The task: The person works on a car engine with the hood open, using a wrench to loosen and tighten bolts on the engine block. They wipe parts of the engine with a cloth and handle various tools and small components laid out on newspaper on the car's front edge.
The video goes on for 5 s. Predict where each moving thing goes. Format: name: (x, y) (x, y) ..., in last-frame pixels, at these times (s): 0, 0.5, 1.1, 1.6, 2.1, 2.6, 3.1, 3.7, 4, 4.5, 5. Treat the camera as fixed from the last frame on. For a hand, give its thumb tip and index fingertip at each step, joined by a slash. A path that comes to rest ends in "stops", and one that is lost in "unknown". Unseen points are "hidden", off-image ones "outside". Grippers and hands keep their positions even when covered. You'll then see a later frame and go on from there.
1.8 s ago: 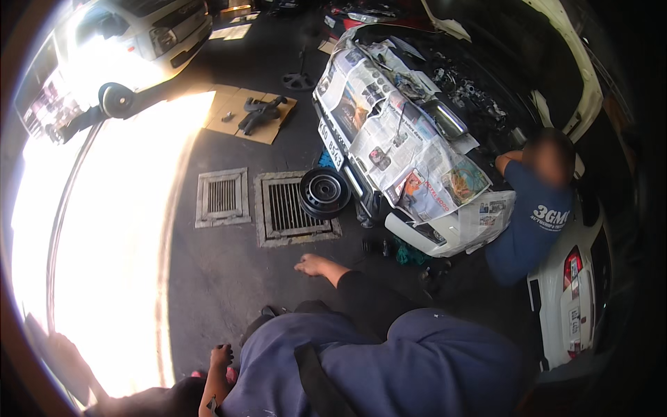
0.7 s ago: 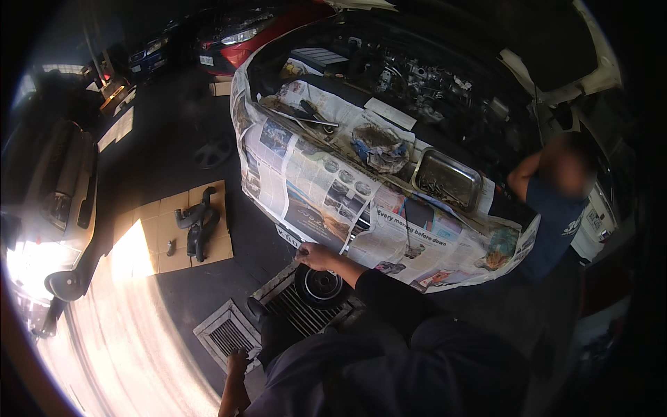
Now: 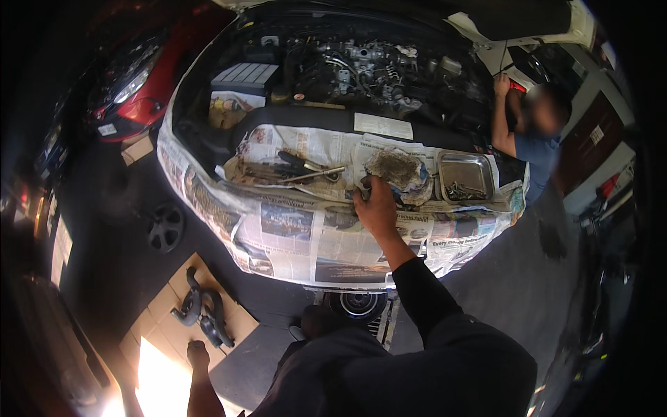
small black cylindrical part: (365, 189) (359, 193) (384, 195) (387, 197) (384, 195) (383, 197) (385, 198) (385, 199) (385, 200) (384, 199) (391, 207)
small dark metal fitting: hidden hidden (289, 140) (282, 146) (284, 145) (284, 150) (284, 152) (283, 152) (283, 152) (282, 152) (289, 154)
left hand: (197, 341)/(201, 344) (255, 186)/(249, 171) (297, 142)/(298, 130) (287, 149)/(290, 143) (289, 150)/(292, 145) (288, 154)/(292, 144) (289, 156)/(291, 148) stops
right hand: (357, 191)/(366, 184) (351, 194)/(365, 185) (371, 188)/(385, 191) (375, 191)/(388, 198) (375, 194)/(391, 192) (376, 194)/(388, 196) (377, 195)/(388, 198) (377, 195)/(388, 199) (377, 195)/(386, 200) (377, 195)/(386, 199) (384, 205)/(395, 207)

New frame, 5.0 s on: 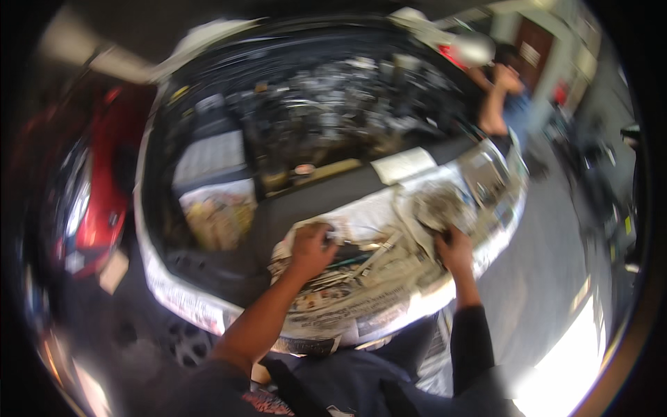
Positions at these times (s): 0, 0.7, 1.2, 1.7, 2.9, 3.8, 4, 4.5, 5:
small black cylindrical part: (445, 237) (446, 233) (445, 234) (446, 234) (443, 234) (428, 269) (442, 257) (436, 150) (361, 173)
left hand: (335, 242)/(331, 231) (336, 240)/(333, 232) (334, 240)/(332, 233) (333, 240)/(332, 233) (333, 239)/(331, 231) (363, 165)/(347, 163) (358, 165)/(345, 164) (357, 173)/(344, 170) (369, 178)/(360, 177)
right hand: (439, 238)/(446, 234) (438, 234)/(445, 231) (438, 234)/(444, 232) (438, 235)/(443, 233) (436, 235)/(441, 233) (423, 272)/(427, 268) (442, 265)/(439, 259) (429, 153)/(426, 150) (369, 178)/(357, 175)

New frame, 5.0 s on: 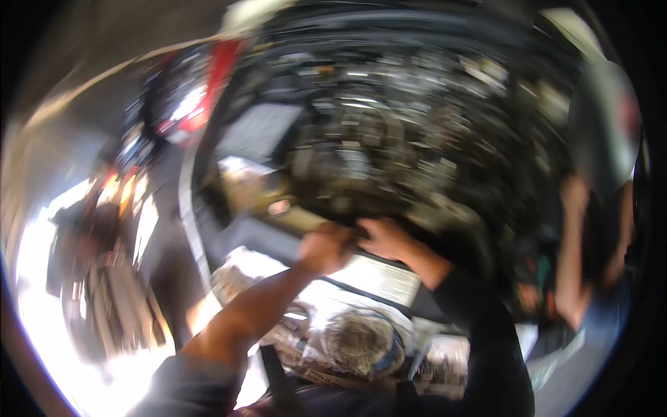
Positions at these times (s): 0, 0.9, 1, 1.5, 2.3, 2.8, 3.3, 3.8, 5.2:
small black cylindrical part: (361, 231) (351, 238) (351, 242) (347, 249) (349, 247) (350, 247) (350, 248) (351, 249) hidden
left hand: (353, 247)/(350, 237) (341, 249)/(340, 241) (342, 249)/(340, 240) (339, 250)/(334, 243) (340, 250)/(336, 243) (339, 252)/(336, 244) (339, 251)/(337, 243) (340, 252)/(337, 244) (434, 166)/(430, 162)
right hand: (359, 245)/(360, 229) (347, 246)/(355, 241) (348, 250)/(356, 245) (348, 254)/(356, 251) (349, 252)/(358, 251) (349, 252)/(357, 250) (349, 252)/(358, 250) (349, 252)/(358, 248) (372, 252)/(378, 248)

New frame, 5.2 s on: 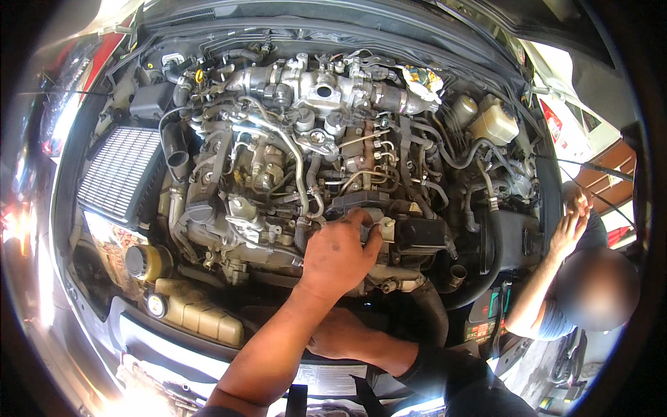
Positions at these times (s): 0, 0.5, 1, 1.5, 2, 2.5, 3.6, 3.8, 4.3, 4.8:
yellow and green patterned cloth: (422, 81) (412, 75) (431, 79) (422, 75) (407, 140) (376, 197) stops
left hand: (371, 226)/(363, 219) (369, 226)/(357, 220) (374, 230)/(360, 223) (376, 237)/(360, 224) (371, 229)/(353, 195) (377, 233)/(368, 205) stops
right hand: (295, 335)/(299, 324) (401, 88)/(411, 81) (437, 86)/(444, 77) (426, 89)/(434, 78) (421, 159)/(424, 133) (412, 124)/(412, 121) (387, 94)/(393, 90) (381, 94)/(389, 91) (380, 101)/(384, 94) (409, 328)/(431, 291)

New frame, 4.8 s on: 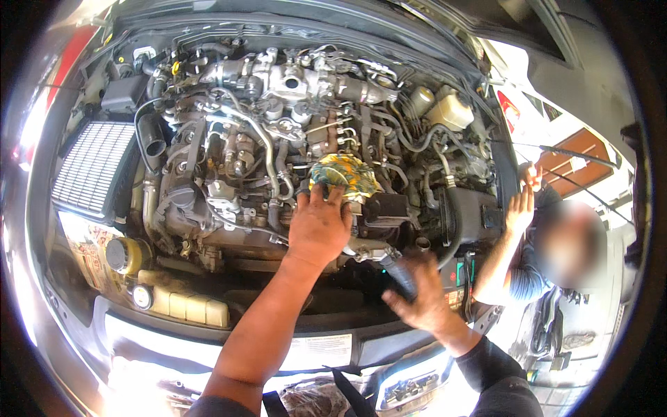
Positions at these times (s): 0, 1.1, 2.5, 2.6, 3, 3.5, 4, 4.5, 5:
small black cylindrical part: hidden (375, 314) (365, 280) (366, 281) (415, 318) (435, 363) (392, 398) (364, 404) (318, 413)
left hand: (347, 208)/(337, 187) (339, 204)/(329, 180) outside outside outside/(184, 409) (181, 394)/(167, 382) (170, 395)/(156, 385) (179, 381)/(163, 370) (172, 383)/(158, 378)
right hand: (384, 295)/(400, 258) (364, 313)/(374, 304) (357, 287)/(363, 270) (357, 287)/(363, 269) (406, 319)/(411, 309) (430, 365)/(431, 361) (382, 398)/(382, 394) (354, 407)/(353, 401) (311, 416)/(308, 412)

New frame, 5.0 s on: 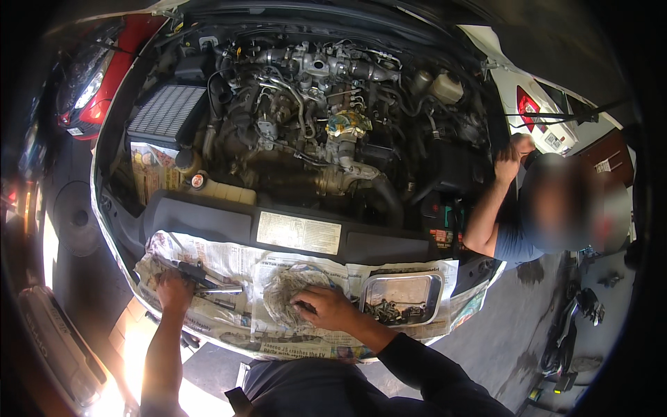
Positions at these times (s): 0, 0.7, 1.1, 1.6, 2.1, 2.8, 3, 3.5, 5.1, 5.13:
small black cylindrical part: (304, 306) (307, 297) (307, 297) (325, 289) (408, 285) (409, 305) (408, 261) (376, 83) hidden hidden
left hand: (190, 282)/(180, 276) (185, 276)/(182, 270) (194, 277)/(192, 269) (191, 268)/(191, 264) (195, 255)/(196, 252) (360, 188)/(359, 183) (381, 188)/(381, 180) (383, 182)/(384, 173) (375, 200)/(377, 189) (374, 197)/(377, 186)
right hand: (297, 309)/(296, 302) (300, 300)/(299, 293) (300, 299)/(299, 292) (313, 290)/(313, 284) (402, 288)/(406, 280) (408, 300)/(408, 293) (402, 260)/(403, 249) (372, 82)/(375, 78) (330, 67)/(341, 69) (331, 67)/(341, 70)

